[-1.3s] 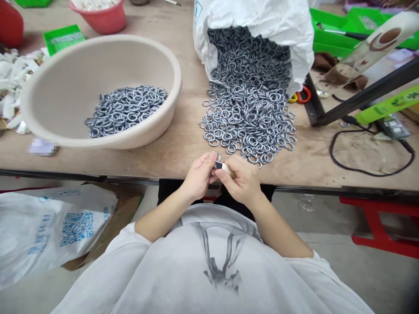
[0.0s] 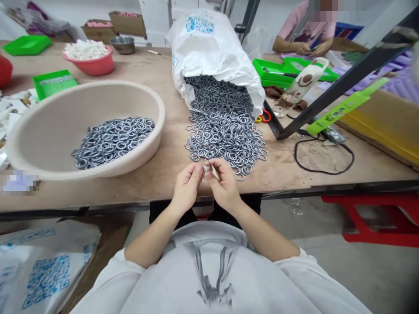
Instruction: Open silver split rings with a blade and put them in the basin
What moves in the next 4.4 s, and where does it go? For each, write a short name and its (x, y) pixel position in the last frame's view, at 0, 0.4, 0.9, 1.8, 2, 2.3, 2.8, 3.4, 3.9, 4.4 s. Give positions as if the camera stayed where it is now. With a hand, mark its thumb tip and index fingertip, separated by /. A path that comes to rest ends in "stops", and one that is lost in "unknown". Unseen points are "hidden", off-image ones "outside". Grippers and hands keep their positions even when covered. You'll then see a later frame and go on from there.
small blade with pale handle: (214, 171) (216, 168) (210, 177) (204, 168) (211, 168) (214, 165) (215, 172) (209, 180) (223, 169) (212, 155)
first bunch of silver split rings: (204, 169) (201, 171) (203, 172) (191, 181) (198, 183) (204, 180) (200, 185) (198, 182) (204, 187) (187, 187)
left hand: (204, 165)/(203, 177) (203, 162)/(201, 176) (205, 164)/(203, 177) (192, 167)/(192, 173) (204, 169)/(205, 181) (212, 177)/(209, 188) (206, 173)/(202, 186) (203, 168)/(199, 184) (210, 177)/(204, 191) (192, 172)/(195, 173)
right hand: (205, 171)/(203, 169) (208, 171)/(203, 169) (203, 180)/(209, 184) (197, 171)/(201, 176) (200, 172)/(202, 163) (204, 165)/(207, 166) (206, 175)/(204, 170) (202, 182)/(212, 189) (217, 166)/(225, 179) (209, 157)/(210, 156)

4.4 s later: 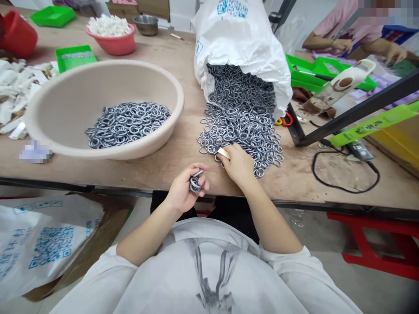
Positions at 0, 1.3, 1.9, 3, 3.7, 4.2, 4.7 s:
small blade with pale handle: (223, 153) (218, 180) (239, 163) (233, 170) (242, 170) (230, 175) (218, 180)
first bunch of silver split rings: (195, 182) (207, 178) (211, 183) (215, 180) (210, 178) (213, 179) (210, 177)
left hand: (202, 168)/(205, 168) (213, 164)/(209, 175) (218, 168)/(213, 181) (220, 172)/(220, 177) (218, 167)/(213, 178) (220, 167)/(215, 179) (216, 165)/(210, 177)
right hand: (219, 155)/(220, 153) (211, 181)/(216, 188) (227, 161)/(229, 171) (215, 172)/(219, 172) (224, 172)/(227, 170) (215, 172)/(222, 175) (212, 181)/(219, 188)

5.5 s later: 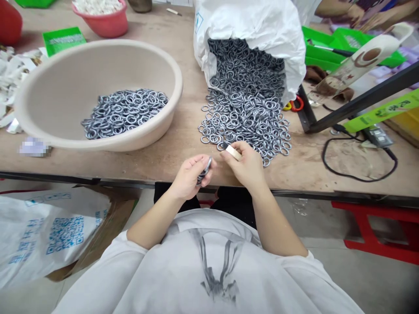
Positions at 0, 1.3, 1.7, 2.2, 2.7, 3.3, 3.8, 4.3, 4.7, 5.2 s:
small blade with pale handle: (232, 151) (235, 146) (228, 158) (223, 165) (223, 165) (235, 158) (241, 153) (240, 154) (239, 155) (224, 168)
first bunch of silver split rings: (204, 171) (202, 168) (209, 163) (208, 166) (209, 167) (212, 173) (212, 174) (216, 170) stops
left hand: (213, 159)/(213, 167) (213, 150)/(210, 161) (219, 157)/(216, 162) (215, 157)/(211, 164) (217, 158)/(210, 165) (224, 166)/(218, 172) (220, 158)/(224, 166) (225, 158)/(219, 168) (223, 161)/(219, 170) (219, 160)/(214, 168)
right hand: (223, 151)/(227, 152) (220, 148)/(222, 148) (216, 163)/(217, 151) (222, 166)/(222, 174) (216, 167)/(219, 178) (221, 157)/(220, 163) (228, 153)/(223, 160) unknown

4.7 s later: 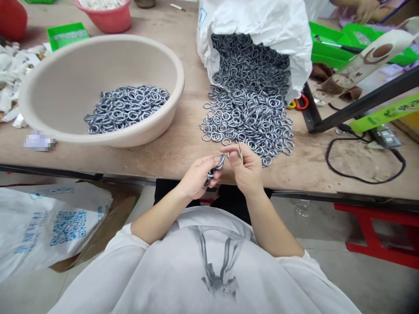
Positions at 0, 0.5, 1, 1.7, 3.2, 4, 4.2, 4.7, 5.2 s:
small blade with pale handle: (240, 153) (225, 166) (235, 152) (207, 141) (226, 165) (231, 166) (242, 160) stops
first bunch of silver split rings: (213, 171) (213, 168) (213, 170) (181, 167) (212, 168) (213, 180) (217, 184) (85, 40) hidden
left hand: (224, 159)/(220, 168) (220, 157)/(215, 166) (223, 163)/(217, 175) (186, 155)/(192, 150) (223, 152)/(214, 160) (228, 164)/(221, 169) (232, 171)/(220, 179) (126, 51)/(103, 36) (212, 140)/(211, 130)
right hand: (230, 155)/(222, 160) (218, 167)/(230, 178) (230, 155)/(231, 159) (209, 143)/(209, 143) (221, 168)/(230, 177) (222, 167)/(221, 161) (232, 155)/(229, 166) (236, 156)/(236, 169) (235, 156)/(236, 171)

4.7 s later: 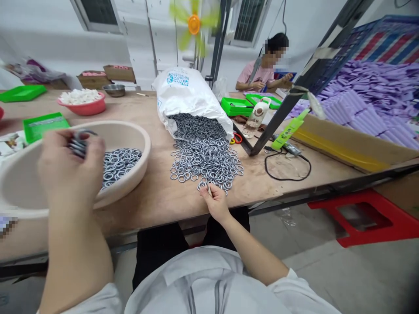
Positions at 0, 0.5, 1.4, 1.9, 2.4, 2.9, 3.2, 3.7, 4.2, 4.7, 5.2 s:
small blade with pale handle: (210, 191) (209, 190) (207, 190) (210, 191) (210, 187) (215, 190) (209, 193) (207, 198) (198, 203) (210, 184) (209, 182)
second bunch of silver split rings: hidden (182, 177) (182, 177) (182, 177) (184, 180) (200, 196) (198, 199) (197, 202) (187, 202) (186, 205) (177, 202)
left hand: (109, 144)/(93, 138) (180, 180)/(178, 172) (182, 187)/(184, 178) (180, 183)/(183, 182) (184, 180)/(185, 177) (200, 193)/(200, 196) (203, 198)/(201, 191) (200, 196)/(200, 201) (191, 191)/(191, 205) (193, 196)/(192, 211) (185, 189)/(187, 192)
right hand: (201, 188)/(207, 198) (201, 188)/(207, 200) (199, 188)/(205, 199) (200, 186)/(208, 198) (201, 185)/(201, 186) (207, 188)/(205, 194) (202, 192)/(203, 199) (196, 203)/(195, 196) (195, 204)/(198, 212) (202, 185)/(206, 192) (199, 184)/(199, 184)

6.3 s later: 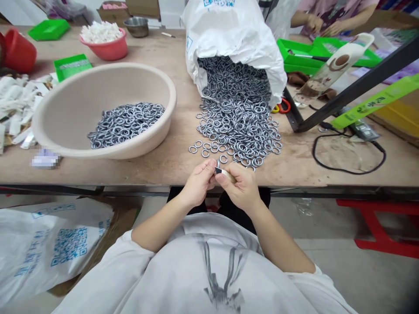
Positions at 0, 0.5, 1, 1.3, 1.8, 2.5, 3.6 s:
small blade with pale handle: (223, 173) (223, 159) (232, 168) (228, 168) (223, 176) (223, 172) (222, 169)
second bunch of silver split rings: (217, 167) (201, 165) (218, 164) (215, 170) (216, 171) (214, 175) (213, 169)
left hand: (220, 160)/(213, 171) (205, 160)/(206, 163) (219, 158)/(217, 168) (219, 160)/(216, 173) (221, 161)/(215, 173) (220, 166)/(214, 180) (215, 163)/(214, 175)
right hand: (216, 176)/(225, 185) (223, 160)/(223, 158) (220, 164)/(221, 169) (218, 169)/(219, 172) (217, 178)/(224, 186) (221, 171)/(226, 180) (213, 171)/(214, 164)

